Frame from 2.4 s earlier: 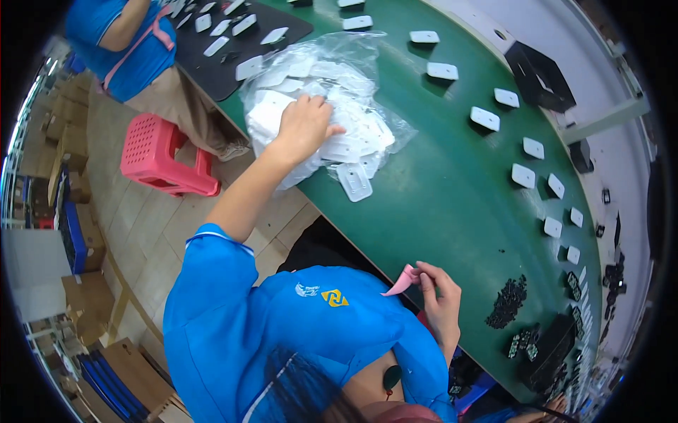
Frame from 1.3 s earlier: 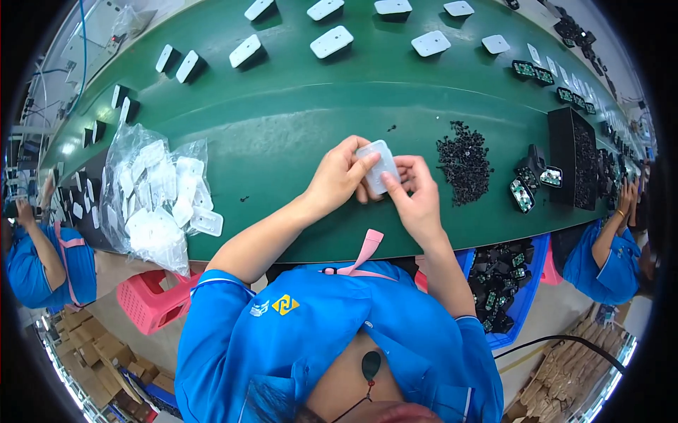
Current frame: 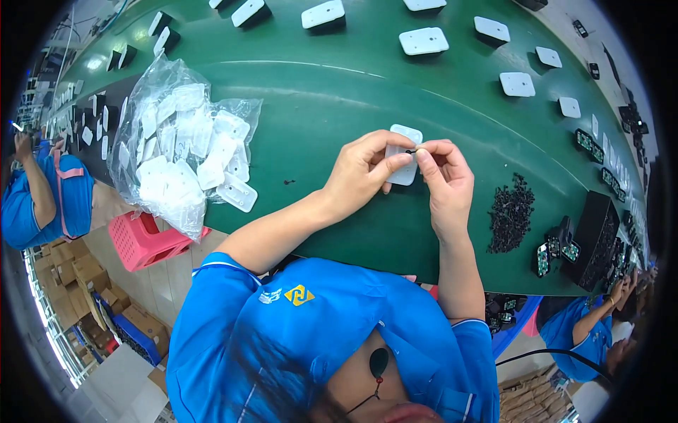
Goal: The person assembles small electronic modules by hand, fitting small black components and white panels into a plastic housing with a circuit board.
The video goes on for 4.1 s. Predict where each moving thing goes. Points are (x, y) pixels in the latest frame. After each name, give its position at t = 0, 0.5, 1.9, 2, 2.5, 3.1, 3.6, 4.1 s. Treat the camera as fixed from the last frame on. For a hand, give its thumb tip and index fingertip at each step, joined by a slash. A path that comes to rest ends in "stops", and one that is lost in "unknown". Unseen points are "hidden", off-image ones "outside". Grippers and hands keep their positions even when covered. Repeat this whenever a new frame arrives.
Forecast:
white plastic panel: (403, 154) (395, 155) (409, 148) (410, 150) (406, 151) (407, 167) (398, 151) (389, 161)
small black component: (411, 151) (411, 153) (400, 157) (400, 156) hidden hidden (392, 144) (389, 154)
left hand: (405, 156)/(409, 147) (386, 149)/(394, 128) (391, 155)/(394, 152) (391, 156)/(395, 151) (395, 159)/(392, 154) (398, 167)/(395, 161) (376, 132)/(383, 129) (388, 137)/(388, 129)
right hand: (420, 153)/(419, 148) (411, 161)/(420, 157) (404, 164)/(412, 166) (405, 165)/(412, 167) (404, 163)/(414, 166) (407, 171)/(414, 164) (398, 154)/(408, 145) (576, 247)/(577, 243)

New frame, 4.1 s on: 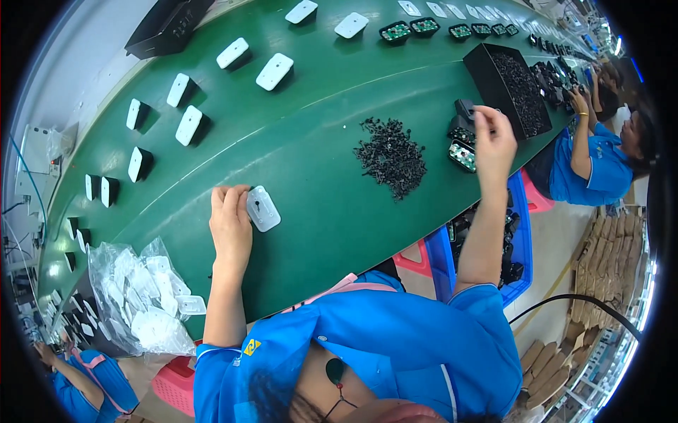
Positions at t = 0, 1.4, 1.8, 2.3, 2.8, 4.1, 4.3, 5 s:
white plastic panel: (262, 208) (263, 218) (247, 228) hidden hidden (215, 124) (203, 131) (178, 153)
black housing with circuit board: (466, 112) (381, 164) (311, 199) (245, 229) (254, 221) (224, 132) (212, 140) (188, 161)
left hand: (246, 195)/(243, 189) (256, 231)/(252, 200) (260, 230)/(250, 201) (246, 227)/(241, 201) (271, 236)/(251, 208) (211, 125)/(204, 127) (197, 135)/(178, 131) (180, 295)/(165, 295)
right hand: (478, 113)/(478, 109) (390, 172)/(400, 160) (331, 199)/(325, 172) (281, 217)/(257, 203) (275, 215)/(259, 196) (358, 175)/(351, 161) (377, 170)/(379, 152) (390, 135)/(388, 127)

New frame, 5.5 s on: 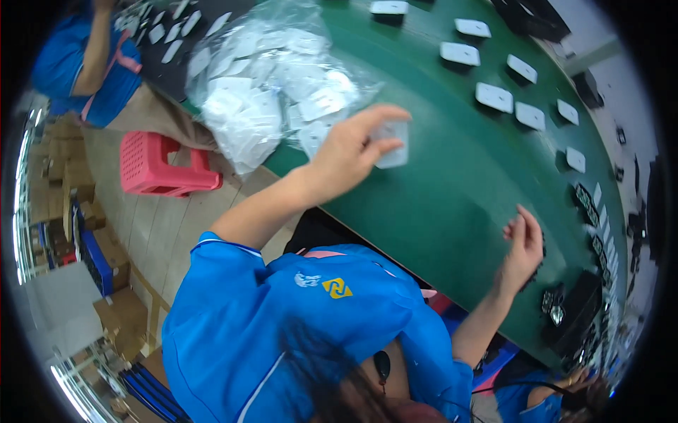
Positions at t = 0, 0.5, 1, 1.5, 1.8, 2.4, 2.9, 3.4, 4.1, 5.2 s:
white plastic panel: (390, 144) (472, 179) (464, 181) (473, 171) (477, 173) (472, 175) (468, 186) (458, 166) (453, 175) (459, 179)
black housing with circuit board: hidden hidden hidden hidden hidden hidden hidden (561, 301) (551, 302) (476, 267)
small black component: hidden hidden (476, 179) (471, 176) (470, 175) hidden hidden (459, 161) (457, 171) (464, 179)
left hand: (395, 141)/(404, 115) (469, 184)/(483, 179) (467, 182)/(469, 180) (461, 170)/(463, 169) (463, 178)/(466, 177) (464, 175)/(460, 175) (461, 185)/(459, 186) (451, 139)/(452, 142) (439, 191)/(459, 152) (460, 241)/(466, 259)
right hand: (520, 219)/(519, 208) (481, 186)/(491, 172) (474, 187)/(481, 183) (469, 184)/(475, 186) (469, 183)/(472, 186) (472, 186)/(486, 176) (463, 192)/(469, 187) (475, 184)/(484, 177) (538, 293)/(552, 293) (462, 278)/(476, 260)

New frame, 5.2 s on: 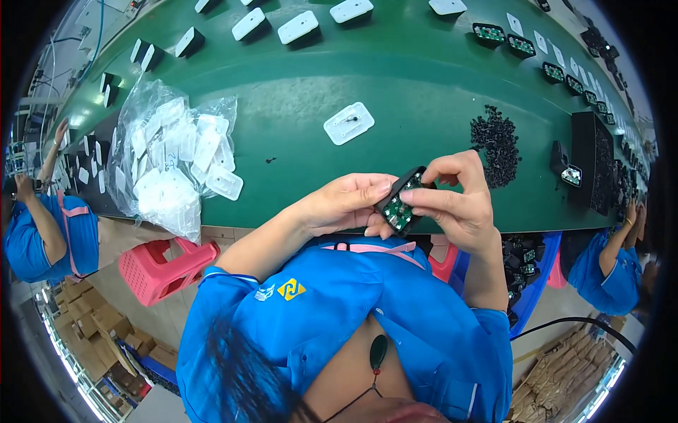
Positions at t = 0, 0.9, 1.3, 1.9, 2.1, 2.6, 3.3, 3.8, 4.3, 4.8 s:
black housing with circuit board: (404, 200) (390, 172) (396, 177) (396, 174) (433, 133) (359, 121) (332, 126) (333, 129) (336, 128) (350, 120)
left hand: (383, 180)/(411, 192) (384, 195)/(380, 142) (391, 202)/(394, 158) (364, 163)/(396, 160) (364, 149)/(348, 121) (328, 132)/(330, 100) (319, 149)/(334, 122) (308, 137)/(330, 117) (306, 134)/(324, 111) (337, 146)/(335, 112)
right hand: (412, 214)/(407, 191) (396, 173)/(404, 165) (404, 176)/(407, 173) (431, 173)/(377, 155) (417, 151)/(430, 119) (388, 134)/(377, 108) (368, 136)/(346, 123) (364, 129)/(344, 113) (371, 130)/(349, 113) (365, 120)/(348, 104)

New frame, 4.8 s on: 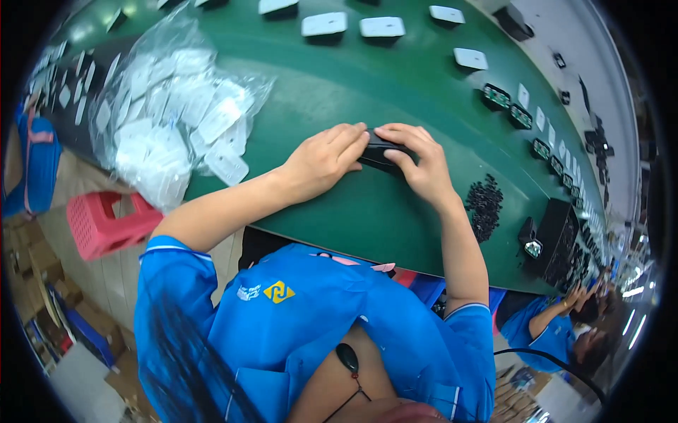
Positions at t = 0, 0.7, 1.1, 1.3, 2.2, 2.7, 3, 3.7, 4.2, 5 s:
white plastic panel: hidden (436, 75) (420, 66) (440, 69) (408, 59) stops
white plastic panel: (226, 165) (226, 165) (226, 165) (226, 165) (226, 165) (262, 171) (268, 164) (378, 183) (376, 171) (404, 187)
black housing with circuit board: (383, 151) (430, 88) (418, 78) (417, 78) (406, 74) stops
black housing with circuit board: (496, 96) (487, 96) (462, 121) (447, 158) stops
small black component: (287, 158) (287, 158) (287, 158) (287, 158) (287, 158) (295, 167) (326, 163) (386, 181) (411, 181) (396, 189)
left hand: (352, 165)/(367, 136) (427, 71)/(416, 71) (408, 63)/(391, 51) (430, 84)/(427, 55) (247, 138)/(225, 111) (270, 196)/(260, 160) (283, 177)/(268, 143) (377, 185)/(377, 179) (364, 164)/(370, 156) (388, 193)/(388, 187)
right hand: (390, 153)/(382, 133) (486, 111)/(495, 90) (480, 118)/(480, 112) (469, 140)/(460, 145) (443, 158)/(452, 136) (303, 165)/(304, 160) (332, 162)/(333, 160) (387, 185)/(390, 183) (409, 189)/(414, 192) (396, 188)/(404, 197)

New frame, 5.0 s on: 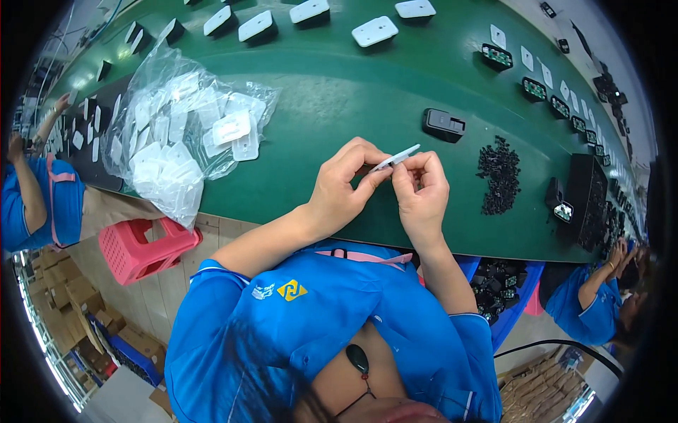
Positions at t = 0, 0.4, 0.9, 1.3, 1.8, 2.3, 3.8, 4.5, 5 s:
white plastic panel: (395, 159) (408, 166) (415, 172) (411, 181) (417, 161) (417, 160) (390, 145) (378, 140) hidden
black housing with circuit board: (443, 125) (443, 125) (443, 125) (443, 125) (443, 125) (443, 125) (443, 124) (399, 135) (382, 139)
small black component: (392, 164) (403, 171) (409, 178) (413, 171) (417, 163) (414, 165) hidden hidden hidden
left hand: (384, 169)/(383, 163) (397, 175)/(395, 170) (403, 181)/(402, 178) (402, 183)/(400, 181) (404, 160)/(401, 161) (406, 161)/(402, 162) (403, 172)/(391, 126) (358, 147)/(375, 113) (347, 146)/(371, 125)
right hand: (393, 163)/(403, 171) (405, 173)/(412, 180) (414, 177)/(441, 165) (410, 188)/(419, 187) (417, 176)/(427, 169) (413, 176)/(424, 168) (451, 135)/(450, 114) (411, 151)/(410, 126) (400, 154)/(388, 133)

